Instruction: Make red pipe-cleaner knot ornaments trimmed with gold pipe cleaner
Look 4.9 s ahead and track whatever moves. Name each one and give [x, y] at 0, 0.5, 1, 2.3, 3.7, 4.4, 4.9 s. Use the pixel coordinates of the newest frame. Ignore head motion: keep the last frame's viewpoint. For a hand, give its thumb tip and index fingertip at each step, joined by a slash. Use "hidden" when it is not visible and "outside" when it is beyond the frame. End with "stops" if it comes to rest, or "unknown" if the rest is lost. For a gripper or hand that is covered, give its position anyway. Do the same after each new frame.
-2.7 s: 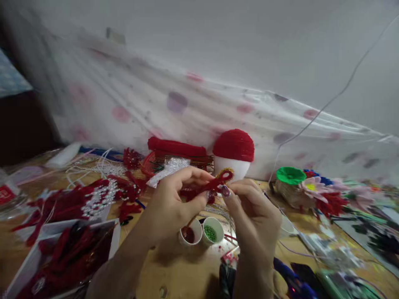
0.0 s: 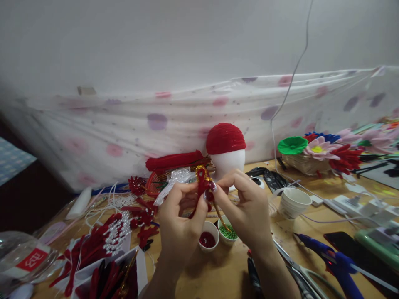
red pipe-cleaner knot with gold trim: [204, 188] [195, 186] [198, 187] [203, 189] [207, 200] [208, 196] [208, 193]
left hand: [207, 193]/[204, 190] [195, 186]/[189, 182] [202, 187]/[196, 183] [207, 191]/[203, 187] [210, 200]/[204, 196] [211, 198]/[208, 193] [209, 198]/[209, 193]
right hand: [215, 184]/[218, 196] [207, 198]/[202, 187] [219, 187]/[209, 188] [224, 187]/[211, 189] [218, 191]/[214, 199] [219, 185]/[215, 195] [219, 183]/[216, 188]

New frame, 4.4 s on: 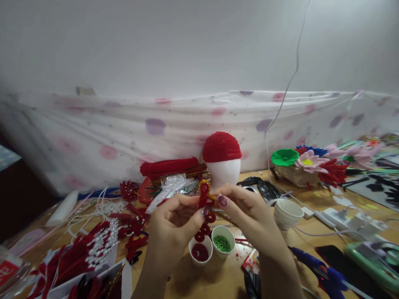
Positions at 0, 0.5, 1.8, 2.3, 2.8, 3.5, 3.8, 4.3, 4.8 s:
red pipe-cleaner knot with gold trim: [204, 204] [205, 201] [202, 204] [205, 211] [201, 203] [201, 205] [199, 203] [198, 201] [196, 198]
left hand: [208, 207]/[205, 202] [205, 207]/[206, 201] [203, 206]/[201, 200] [207, 214]/[201, 204] [203, 207]/[196, 196] [203, 206]/[198, 199] [202, 206]/[197, 200] [198, 202]/[194, 198] [198, 196]/[194, 193]
right hand: [216, 194]/[212, 204] [216, 192]/[213, 197] [213, 196]/[209, 198] [213, 201]/[208, 209] [218, 186]/[209, 195] [213, 192]/[205, 202] [211, 196]/[209, 201] [214, 193]/[212, 196] [215, 199]/[206, 201]

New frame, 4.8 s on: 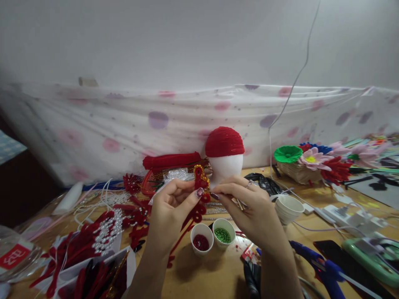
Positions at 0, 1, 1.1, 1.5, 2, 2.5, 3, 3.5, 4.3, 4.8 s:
red pipe-cleaner knot with gold trim: [200, 191] [203, 190] [203, 190] [201, 189] [208, 191] [207, 194] [210, 197] [197, 188] [200, 186] [202, 187]
left hand: [202, 190]/[197, 186] [199, 189]/[200, 182] [201, 190]/[201, 181] [201, 194]/[200, 184] [206, 198]/[207, 186] [206, 199]/[207, 187] [210, 201]/[211, 191] [200, 190]/[195, 180] [202, 187]/[196, 180] [206, 190]/[198, 181]
right hand: [218, 193]/[210, 194] [220, 192]/[213, 192] [220, 191]/[213, 192] [218, 194]/[211, 197] [223, 188]/[216, 192] [222, 185]/[211, 190] [219, 189]/[216, 194] [217, 193]/[213, 186] [219, 189]/[208, 189] [221, 187]/[211, 189]

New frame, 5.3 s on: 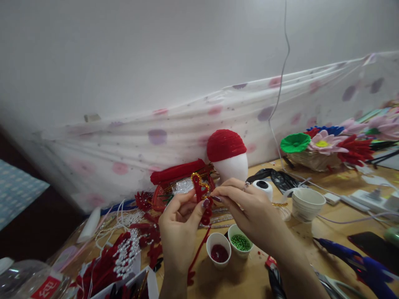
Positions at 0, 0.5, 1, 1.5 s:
red pipe-cleaner knot with gold trim: [202, 197] [200, 207] [199, 205] [209, 220]
left hand: [206, 200]/[197, 192] [206, 204]/[196, 187] [207, 209]/[201, 193] [213, 223]/[206, 197]
right hand: [222, 195]/[210, 197] [222, 190]/[213, 191] [215, 196]/[207, 200] [307, 266]/[303, 277]

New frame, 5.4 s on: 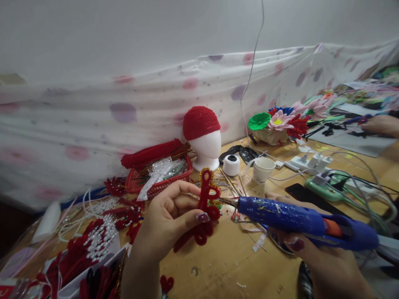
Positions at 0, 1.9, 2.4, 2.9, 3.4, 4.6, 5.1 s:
red pipe-cleaner knot with gold trim: [205, 206] [203, 206] [203, 206] [203, 205] [204, 206] [206, 217] [204, 218]
blue hot glue gun: [305, 225] [309, 236] [310, 233] [300, 240] [292, 240] [275, 212] [284, 214]
left hand: [215, 211]/[198, 197] [209, 211]/[193, 195] [208, 210]/[195, 193] [206, 206]/[195, 190] [208, 206]/[196, 188] [210, 221]/[199, 189] [209, 225]/[195, 189]
right hand: [281, 229]/[265, 214] [270, 240]/[276, 240] [278, 237]/[278, 226] [265, 249]/[267, 242] [258, 242]/[260, 240] [276, 224]/[257, 244] [282, 224]/[262, 242]

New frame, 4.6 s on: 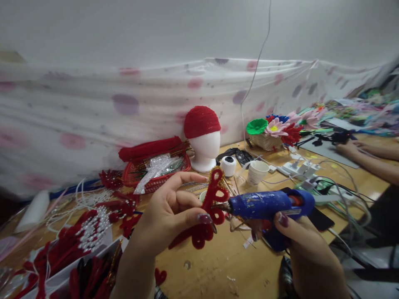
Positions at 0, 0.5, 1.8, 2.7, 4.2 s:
red pipe-cleaner knot with gold trim: [210, 208] [208, 208] [199, 196] [217, 198] [210, 198]
blue hot glue gun: [271, 207] [279, 209] [334, 188] [303, 218] hidden
left hand: [215, 210]/[202, 183] [215, 212]/[199, 182] [210, 198]/[189, 172] [231, 204]/[204, 176] [221, 201]/[201, 178]
right hand: [273, 216]/[253, 235] [278, 216]/[258, 233] [307, 184]/[298, 191] [262, 216]/[262, 199] [242, 198]/[232, 195]

